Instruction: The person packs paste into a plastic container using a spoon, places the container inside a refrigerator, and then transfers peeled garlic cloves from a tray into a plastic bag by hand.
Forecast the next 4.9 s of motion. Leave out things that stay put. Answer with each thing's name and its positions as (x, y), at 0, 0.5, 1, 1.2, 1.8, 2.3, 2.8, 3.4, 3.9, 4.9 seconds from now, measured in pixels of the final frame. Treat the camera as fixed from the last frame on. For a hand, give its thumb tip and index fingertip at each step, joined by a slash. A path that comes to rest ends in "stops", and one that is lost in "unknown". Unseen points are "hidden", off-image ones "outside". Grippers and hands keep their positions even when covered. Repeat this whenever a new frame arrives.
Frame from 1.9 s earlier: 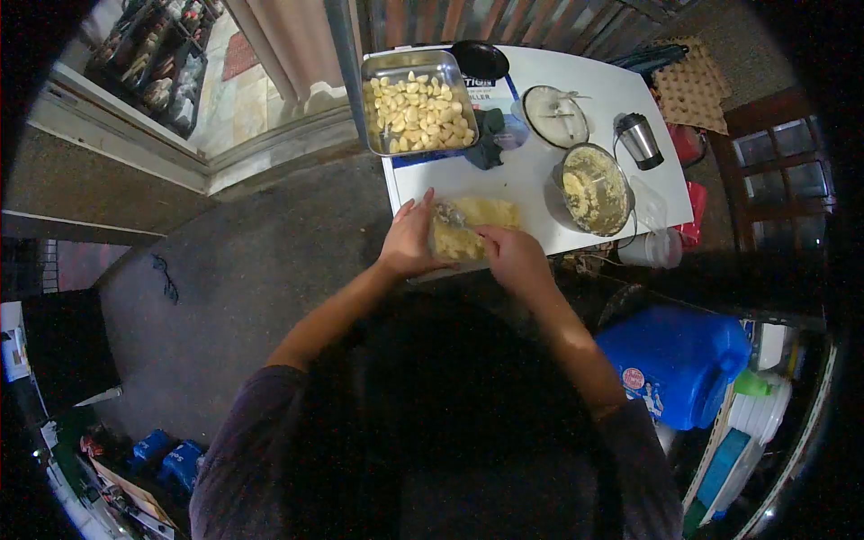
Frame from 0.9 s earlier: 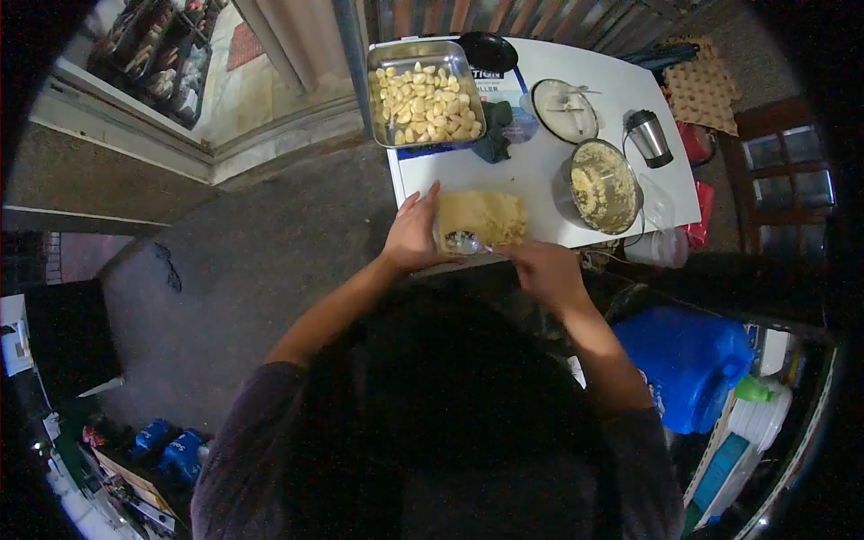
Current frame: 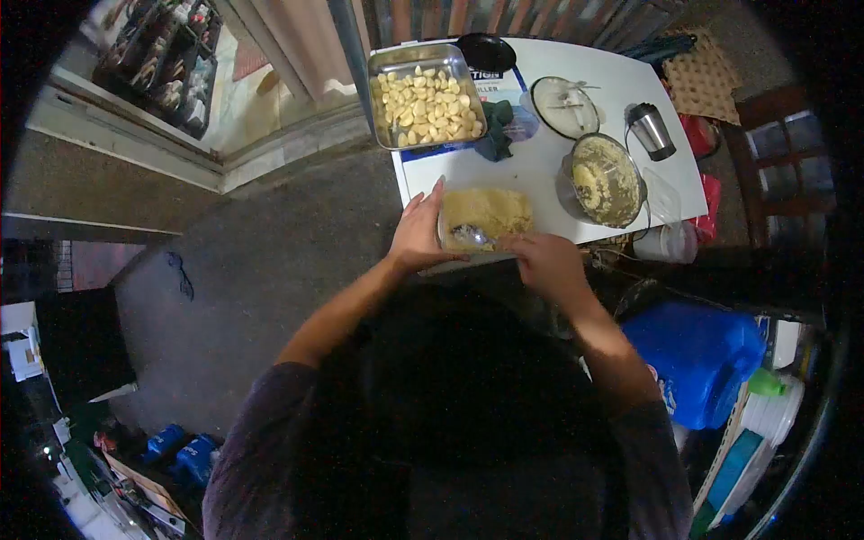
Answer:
clear rectangular plastic container of paste: (486, 219) (486, 219) (489, 221) (488, 221) (494, 217) (501, 223) (503, 221) (502, 229) stops
metal spoon: (487, 240) (476, 239) (468, 244) (486, 236) (487, 242) (506, 235) (539, 220) (513, 247) (519, 244) (531, 235)
left hand: (466, 258)/(437, 178) (464, 260)/(441, 184) (472, 260)/(438, 187) (468, 257)/(435, 177) (472, 262)/(446, 188) (477, 267)/(459, 196) (484, 268)/(464, 196) (491, 270)/(472, 198) (490, 271)/(469, 193) (482, 268)/(464, 200)
right hand: (523, 252)/(506, 240) (502, 266)/(491, 249) (485, 277)/(480, 258) (496, 273)/(494, 254) (501, 284)/(497, 259) (525, 269)/(519, 248) (560, 243)/(552, 231) (548, 268)/(540, 257) (551, 266)/(545, 257) (561, 249)/(557, 239)

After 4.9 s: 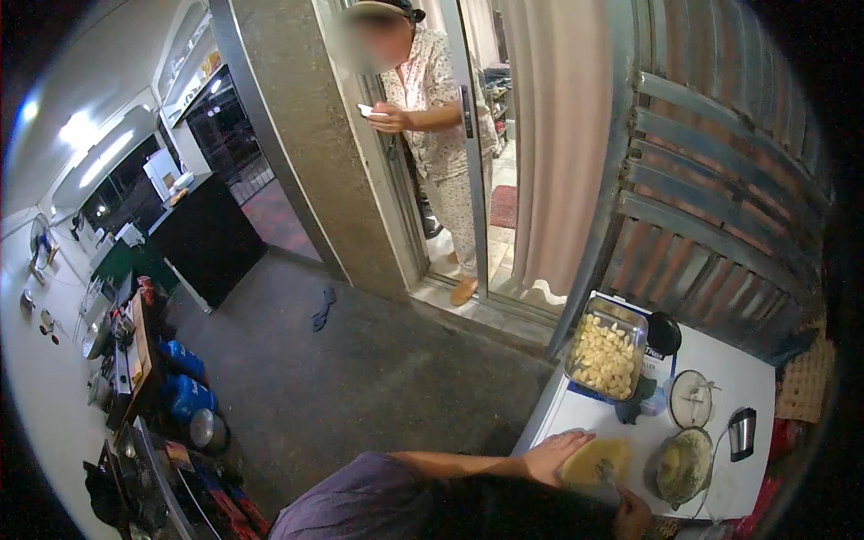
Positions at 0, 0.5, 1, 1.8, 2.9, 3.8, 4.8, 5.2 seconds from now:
clear rectangular plastic container of paste: (595, 464) (592, 465) (592, 466) (586, 462) (580, 466) (584, 477) (580, 461) (580, 461)
metal spoon: (612, 482) (609, 476) (608, 480) (597, 472) (592, 465) (590, 477) (581, 446) (580, 454)
left hand: (569, 484)/(592, 434) (568, 484)/(588, 436) (569, 485)/(588, 436) (559, 491)/(580, 435) (553, 469)/(569, 441) (553, 481)/(571, 441) (550, 465)/(567, 426) (551, 465)/(567, 426)
right hand: (624, 499)/(626, 493) (618, 504)/(624, 494) (608, 498)/(614, 489) (599, 497)/(604, 487) (597, 490)/(604, 482) (597, 499)/(595, 486) (586, 467)/(587, 459) (584, 473)/(585, 461)

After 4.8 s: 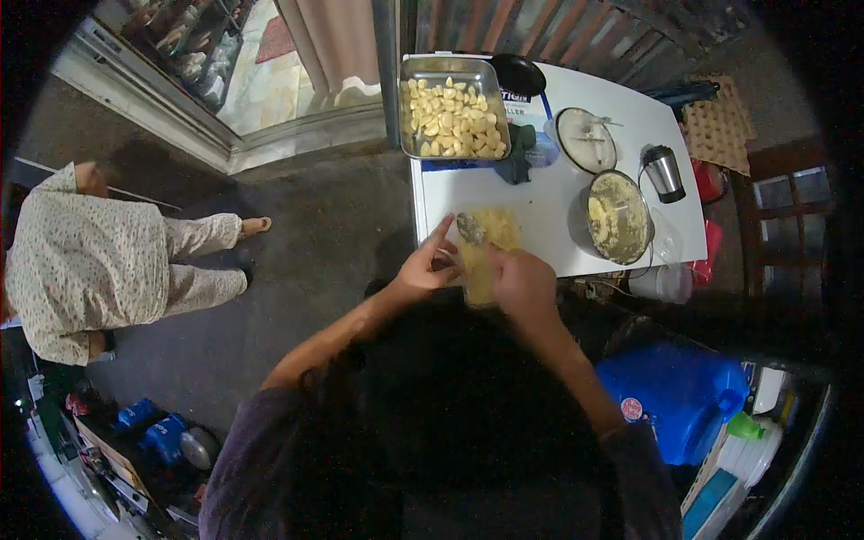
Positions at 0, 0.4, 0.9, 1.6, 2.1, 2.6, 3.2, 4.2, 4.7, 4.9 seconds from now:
metal spoon: (478, 239) (483, 250) (487, 264) (489, 296) (509, 279) (499, 268) (504, 248) (498, 254) (513, 241) (517, 248)
left hand: (454, 273)/(448, 219) (455, 273)/(448, 219) (458, 272)/(448, 219) (458, 275)/(449, 219) (461, 274)/(451, 216) (459, 275)/(450, 214) (457, 276)/(452, 216) (457, 255)/(455, 214) (454, 222)/(465, 215) (456, 220)/(468, 214)
right hand: (500, 263)/(494, 251) (502, 273)/(494, 256) (504, 293)/(494, 274) (504, 325)/(497, 304) (524, 305)/(518, 288) (520, 292)/(507, 275) (537, 253)/(518, 246) (526, 270)/(518, 262) (532, 262)/(524, 250) (542, 259)/(533, 250)

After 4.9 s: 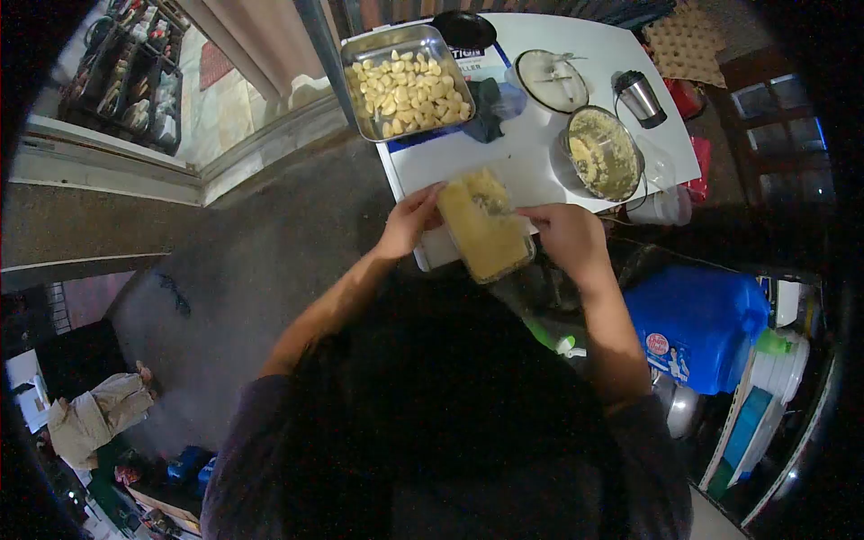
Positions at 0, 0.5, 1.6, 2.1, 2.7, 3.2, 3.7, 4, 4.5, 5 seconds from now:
metal spoon: (506, 209) (499, 206) (478, 195) (479, 192) (482, 200) (492, 191) (495, 220) (489, 214) (481, 219) (493, 207)
right hand: (535, 215)/(523, 207) (519, 226)/(512, 216) (517, 203)/(496, 194) (512, 192)/(495, 188) (513, 202)/(491, 199) (526, 196)/(507, 192) (525, 228)/(508, 220) (519, 236)/(504, 224) (505, 243)/(491, 225) (505, 233)/(501, 216)

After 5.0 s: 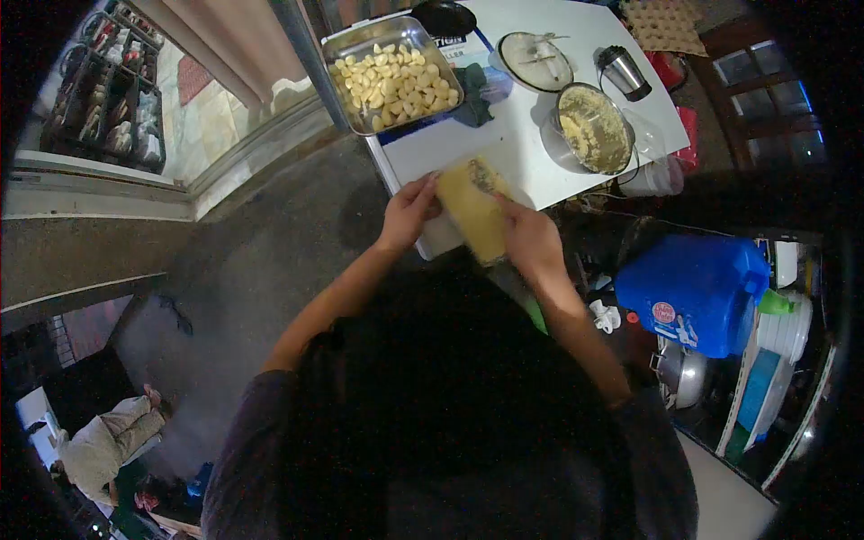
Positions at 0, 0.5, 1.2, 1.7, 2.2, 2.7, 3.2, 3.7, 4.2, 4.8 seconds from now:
metal spoon: (491, 189) (463, 205) (540, 208) (500, 201) (511, 182) (488, 187) (472, 193) (461, 208) (469, 206) (476, 219)
left hand: (432, 182)/(440, 178) (430, 183)/(439, 178) (455, 160)/(449, 160) (437, 231)/(403, 205) (478, 234)/(428, 187) (471, 226)/(440, 190) (467, 237)/(426, 195) (465, 230)/(425, 192) (472, 232)/(434, 190) (480, 228)/(445, 189)
right hand: (505, 214)/(500, 198) (487, 225)/(474, 209) (568, 228)/(555, 210) (532, 220)/(514, 205) (535, 197)/(519, 182) (510, 207)/(500, 193) (501, 216)/(487, 200) (491, 223)/(475, 213) (500, 209)/(479, 205) (515, 219)/(489, 213)

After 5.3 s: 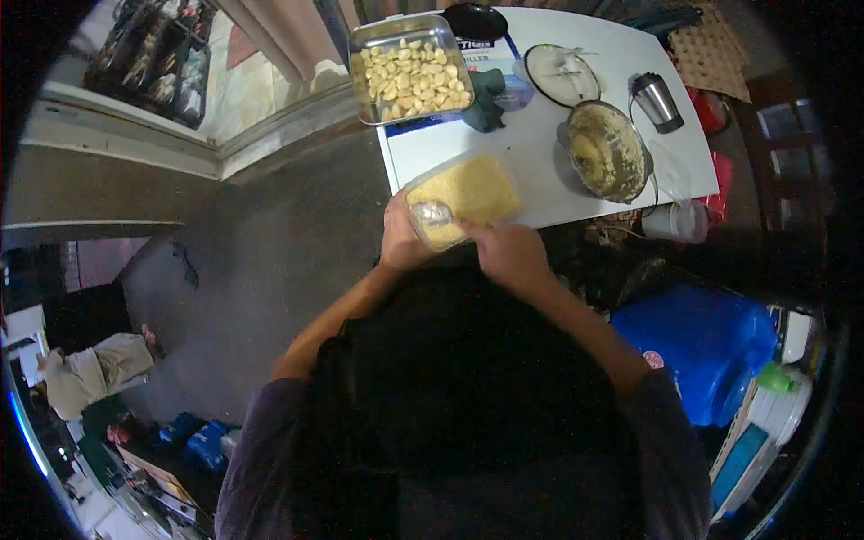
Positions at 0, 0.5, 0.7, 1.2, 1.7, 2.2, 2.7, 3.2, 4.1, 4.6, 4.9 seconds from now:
metal spoon: (450, 217) (445, 208) (494, 189) (504, 182) (479, 211) (492, 201) (482, 195) (458, 213) (497, 205) (641, 217) (656, 221)
left hand: (456, 229)/(429, 189) (453, 232)/(431, 191) (452, 234)/(431, 192) (451, 235)/(430, 194) (457, 228)/(434, 189) (453, 231)/(426, 181) (441, 224)/(423, 169) (439, 225)/(417, 168) (440, 221)/(432, 172) (476, 145)/(489, 120) (576, 141)/(564, 139)
right hand: (484, 238)/(465, 222) (475, 235)/(462, 220) (513, 221)/(505, 198) (522, 214)/(511, 193) (502, 238)/(494, 221) (525, 226)/(506, 208) (517, 202)/(499, 193) (489, 207)/(466, 202) (532, 218)/(511, 204) (638, 245)/(649, 226) (657, 245)/(662, 240)

